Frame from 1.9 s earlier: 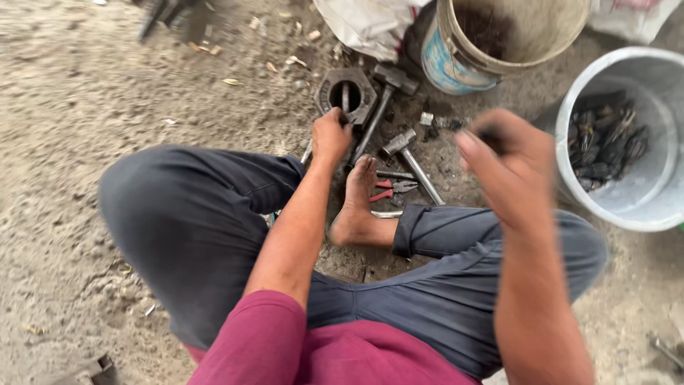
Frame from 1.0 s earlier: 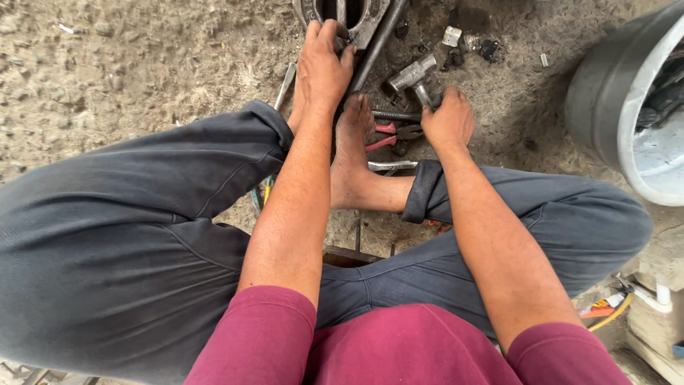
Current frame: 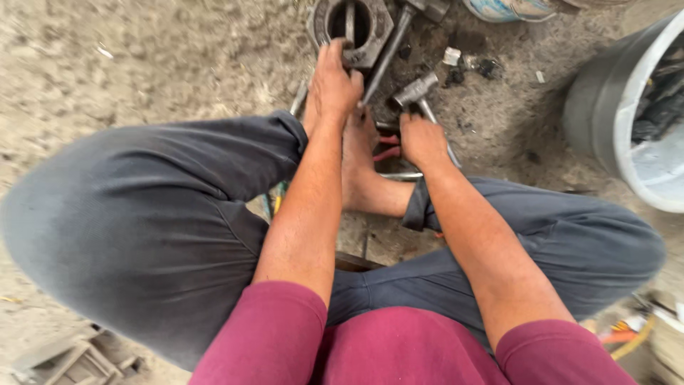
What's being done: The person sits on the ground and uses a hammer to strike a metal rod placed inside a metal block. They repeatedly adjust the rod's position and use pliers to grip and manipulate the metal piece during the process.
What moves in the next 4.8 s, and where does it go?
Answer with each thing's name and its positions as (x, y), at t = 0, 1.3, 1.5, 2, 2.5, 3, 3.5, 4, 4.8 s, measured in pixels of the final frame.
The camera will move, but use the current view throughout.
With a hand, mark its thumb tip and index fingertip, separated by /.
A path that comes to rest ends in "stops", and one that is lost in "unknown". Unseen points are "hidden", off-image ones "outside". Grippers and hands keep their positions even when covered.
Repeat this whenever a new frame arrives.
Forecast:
small steel hammer with silver handle: (425, 109) (425, 109) (425, 109) (425, 109) (450, 110) (452, 109) (447, 111) stops
steel chisel rod: (389, 127) outside (368, 18) (377, 32) (372, 36) (373, 39) (387, 44) (367, 34) (371, 38)
left hand: (352, 72)/(345, 46) (418, 12)/(406, 3) (385, 26)/(377, 17) (387, 48)/(374, 43) (382, 50)/(369, 48) (385, 51)/(371, 54) (394, 50)/(384, 48) (383, 48)/(369, 50) (385, 50)/(370, 55)
right hand: (401, 141)/(409, 124) (467, 42)/(475, 24) (441, 72)/(446, 68) (416, 100)/(426, 96) (434, 120)/(460, 102) (436, 130)/(461, 108) (439, 132)/(455, 113) stops

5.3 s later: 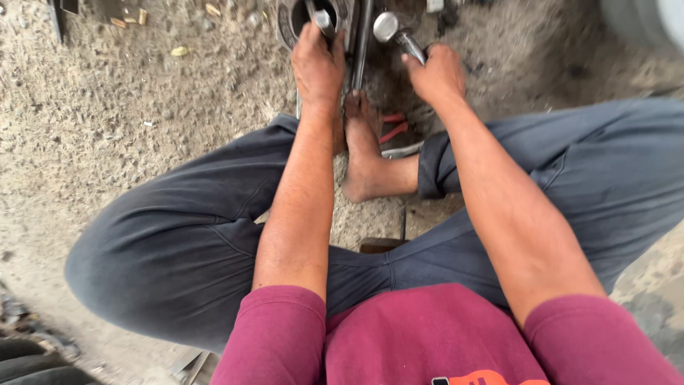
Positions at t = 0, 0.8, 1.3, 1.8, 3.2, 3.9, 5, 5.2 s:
small steel hammer with silver handle: (406, 43) (345, 32) (310, 137) (406, 80) (418, 53) (418, 49) hidden (1, 149)
steel chisel rod: (325, 26) (328, 19) (309, 15) (294, 24) (305, 17) (310, 25) (333, 13) (328, 11)
left hand: (339, 32)/(326, 27) (335, 30)/(321, 24) (326, 25)/(311, 19) (318, 24)/(310, 29) (336, 20)/(325, 25) (338, 30)/(322, 39) (341, 27)/(323, 17) (334, 23)/(316, 9)
right hand: (405, 57)/(424, 62) outside (384, 98)/(404, 104) (410, 84)/(421, 94) (405, 85)/(418, 93) (404, 79)/(416, 87) outside (352, 11)/(351, 19)

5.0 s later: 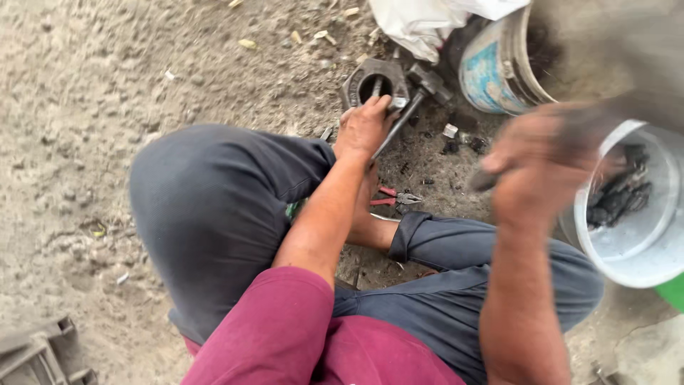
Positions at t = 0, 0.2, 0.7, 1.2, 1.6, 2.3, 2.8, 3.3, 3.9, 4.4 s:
small steel hammer with silver handle: (609, 112) (493, 86) (612, 112) (517, 57) (422, 107) (434, 118) (632, 130) (463, 115) (476, 110) (502, 110)
steel chisel rod: (393, 106) (391, 103) (391, 99) (389, 95) hidden hidden (389, 102) (363, 95) (374, 95) (385, 105)
left hand: (394, 116)/(385, 104) (391, 112)/(384, 97) (389, 109)/(380, 100) (389, 106)/(380, 96) (392, 108)/(382, 96) (394, 110)/(386, 94) (391, 112)/(382, 100) (381, 100)/(364, 104) (390, 101)/(377, 102) (388, 111)/(381, 100)
right hand: (527, 113)/(513, 130) (449, 114)/(443, 118) (468, 109)/(498, 96) (465, 106)/(489, 104) (431, 140)/(445, 130) (435, 150)/(452, 145) (450, 131)/(469, 120) (444, 158)/(463, 149) (451, 142)/(461, 140) (451, 139)/(463, 142)

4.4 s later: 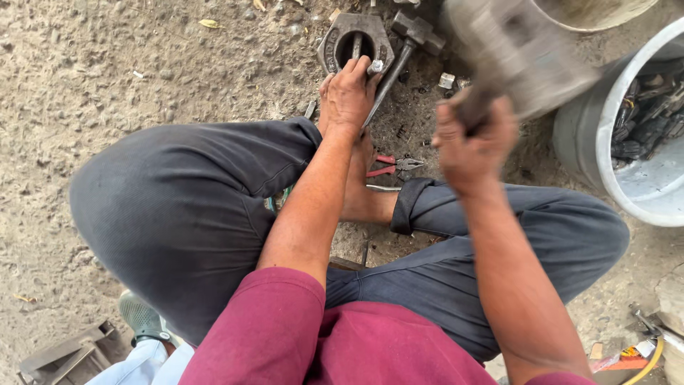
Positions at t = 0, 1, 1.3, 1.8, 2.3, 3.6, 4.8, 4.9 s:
small steel hammer with silver handle: (502, 70) (400, 77) (651, 128) (503, 92) (437, 75) (383, 71) (403, 77) (415, 78)
steel chisel rod: (373, 70) (376, 63) (377, 61) (374, 57) (366, 54) hidden hidden (369, 53)
left hand: (377, 77)/(368, 64) (375, 64)/(370, 53) (380, 67)/(370, 57) (378, 65)/(368, 55) (373, 62)/(361, 52) stops
right hand: (444, 110)/(459, 111) (412, 129)/(438, 128) (455, 85)/(471, 88) (477, 101)/(498, 91) (427, 135)/(443, 133) (381, 113)/(406, 113) (399, 117)/(417, 111) (401, 128)/(418, 123)

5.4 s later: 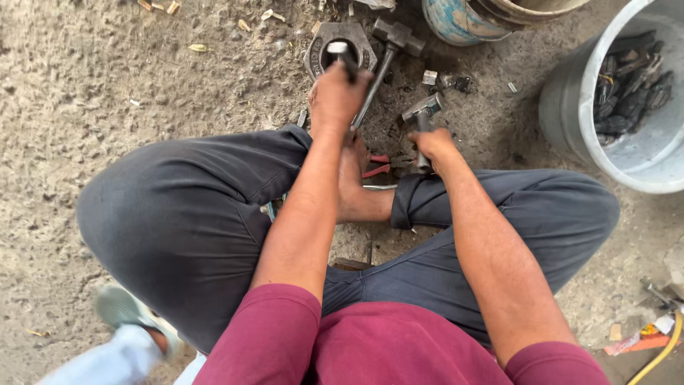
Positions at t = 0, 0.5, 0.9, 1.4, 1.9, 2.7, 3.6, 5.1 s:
small steel hammer with silver handle: (423, 123) (420, 145) stops
steel chisel rod: (344, 59) (450, 103) (442, 108) stops
red-handled pliers: (387, 164) (387, 164) (387, 164) (372, 172) (375, 169) (636, 240) (492, 176) (464, 169)
small dark metal workpiece: hidden hidden hidden (386, 55) (406, 39) (440, 49) (435, 119) (411, 128)
left hand: (367, 74)/(354, 77) (344, 95)/(353, 79) (348, 86)/(349, 78) (376, 49)/(390, 46) (397, 37)/(407, 21) (447, 40)/(448, 29) (434, 121)/(433, 112) (432, 137)/(401, 146)
right hand: (409, 136)/(416, 143) (420, 132)/(432, 124) (386, 170)/(387, 168) (376, 167)/(378, 165) (381, 174)/(386, 161) (555, 129)/(500, 127) (410, 174)/(401, 158) (406, 171)/(409, 153)

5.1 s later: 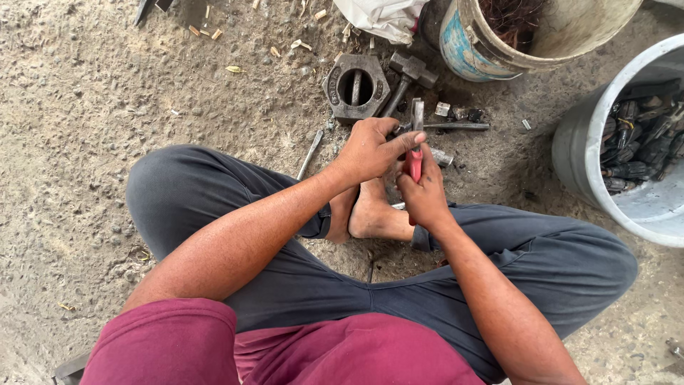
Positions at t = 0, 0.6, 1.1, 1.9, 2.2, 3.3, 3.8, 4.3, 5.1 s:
red-handled pliers: (416, 148) (425, 155) (428, 157) (438, 166) (429, 169) (422, 168) stops
small dark metal workpiece: (402, 129) (415, 128) (412, 131) (422, 136) (426, 138) (421, 120) (430, 131) (430, 131) (419, 125)
left hand: (420, 137)/(395, 148) (410, 122)/(416, 127) (404, 136)/(421, 124) (442, 97)/(457, 73) (424, 146)/(432, 127) (419, 126)/(424, 112) (427, 138)/(425, 127) (423, 137)/(426, 126) (417, 127)/(422, 113)
right hand: (402, 174)/(405, 157) (411, 175)/(409, 159) (416, 181)/(409, 165) (425, 187)/(417, 170) (418, 190)/(409, 171) (413, 189)/(401, 167) (416, 191)/(407, 158) (415, 193)/(408, 157) (415, 182)/(412, 167)

